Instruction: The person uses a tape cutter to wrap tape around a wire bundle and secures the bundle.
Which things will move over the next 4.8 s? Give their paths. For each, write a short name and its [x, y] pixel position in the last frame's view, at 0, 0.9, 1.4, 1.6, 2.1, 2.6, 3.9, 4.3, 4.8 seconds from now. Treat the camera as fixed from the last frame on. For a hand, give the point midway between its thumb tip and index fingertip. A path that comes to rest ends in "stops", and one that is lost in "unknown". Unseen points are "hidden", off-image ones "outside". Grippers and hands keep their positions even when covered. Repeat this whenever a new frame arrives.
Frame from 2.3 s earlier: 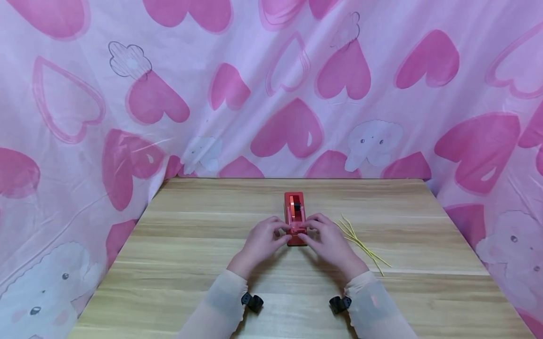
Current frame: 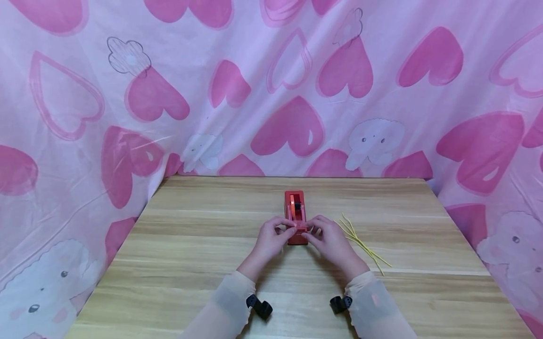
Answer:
clear tape strip: [296, 222] [298, 222] [298, 223] [298, 223] [297, 227] [298, 230] [299, 237] stops
left hand: [297, 228] [300, 225] [299, 227] [300, 227] [299, 235] [301, 239] [302, 251] stops

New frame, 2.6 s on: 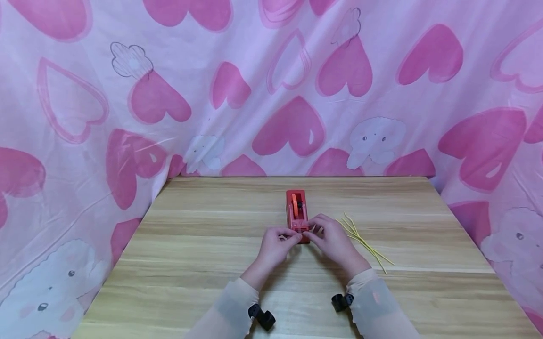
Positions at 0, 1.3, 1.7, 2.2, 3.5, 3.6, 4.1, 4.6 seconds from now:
left hand: [302, 238] [304, 250] stops
right hand: [305, 231] [305, 232] [305, 231] [306, 232] [306, 231] [306, 231] [309, 232] [324, 231]

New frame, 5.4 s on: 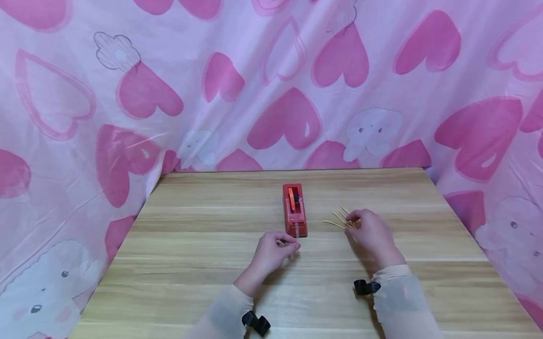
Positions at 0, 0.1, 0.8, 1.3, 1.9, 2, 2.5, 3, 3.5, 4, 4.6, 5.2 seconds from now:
yellow wire bundle: [351, 226] [352, 227] [357, 230] [359, 231] [357, 230] [357, 230] [357, 232] [360, 230] [360, 227] [359, 228] [359, 234] [355, 240]
right hand: [348, 225] [350, 225] [360, 233] [362, 237] [361, 237] [361, 237] [361, 238] [362, 235] [362, 231] [360, 231] [360, 239] [353, 244]

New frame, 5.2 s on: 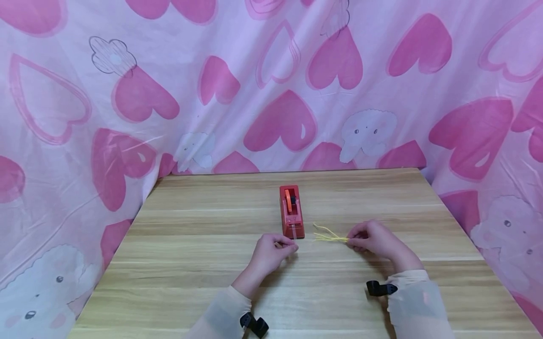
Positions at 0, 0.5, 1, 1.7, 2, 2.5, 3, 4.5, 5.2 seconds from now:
yellow wire bundle: [348, 240] [342, 250] [330, 249] [311, 241] [305, 239] [298, 236] stops
left hand: [298, 249] [298, 249] [298, 248] [297, 247] [297, 247] [297, 246] [296, 246] [290, 246] [291, 235]
right hand: [350, 245] [345, 253] [333, 251] [314, 244] [307, 243] [300, 240] stops

